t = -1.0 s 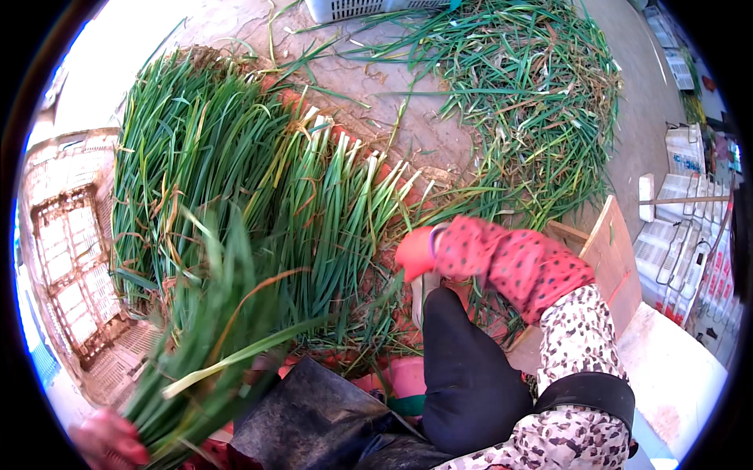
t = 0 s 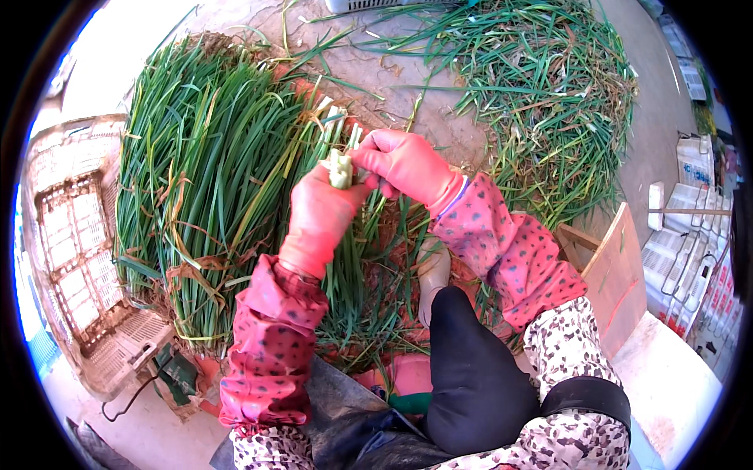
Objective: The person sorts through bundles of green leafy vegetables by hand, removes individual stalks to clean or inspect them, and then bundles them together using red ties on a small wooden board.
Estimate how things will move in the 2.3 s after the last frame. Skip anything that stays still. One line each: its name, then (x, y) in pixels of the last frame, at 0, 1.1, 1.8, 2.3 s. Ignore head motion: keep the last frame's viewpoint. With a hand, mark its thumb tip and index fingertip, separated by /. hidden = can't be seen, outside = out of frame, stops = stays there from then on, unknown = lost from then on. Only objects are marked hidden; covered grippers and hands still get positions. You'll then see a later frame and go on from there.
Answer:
bunch of green leafy stalks: (342, 194) (309, 215) (331, 224) (299, 234)
left hand: (369, 180)/(360, 167) (335, 187)/(331, 180) (355, 197)/(360, 188) (308, 176)/(314, 170)
right hand: (353, 156)/(359, 160) (343, 221)/(358, 204) (459, 73)/(438, 89) (355, 238)/(342, 228)

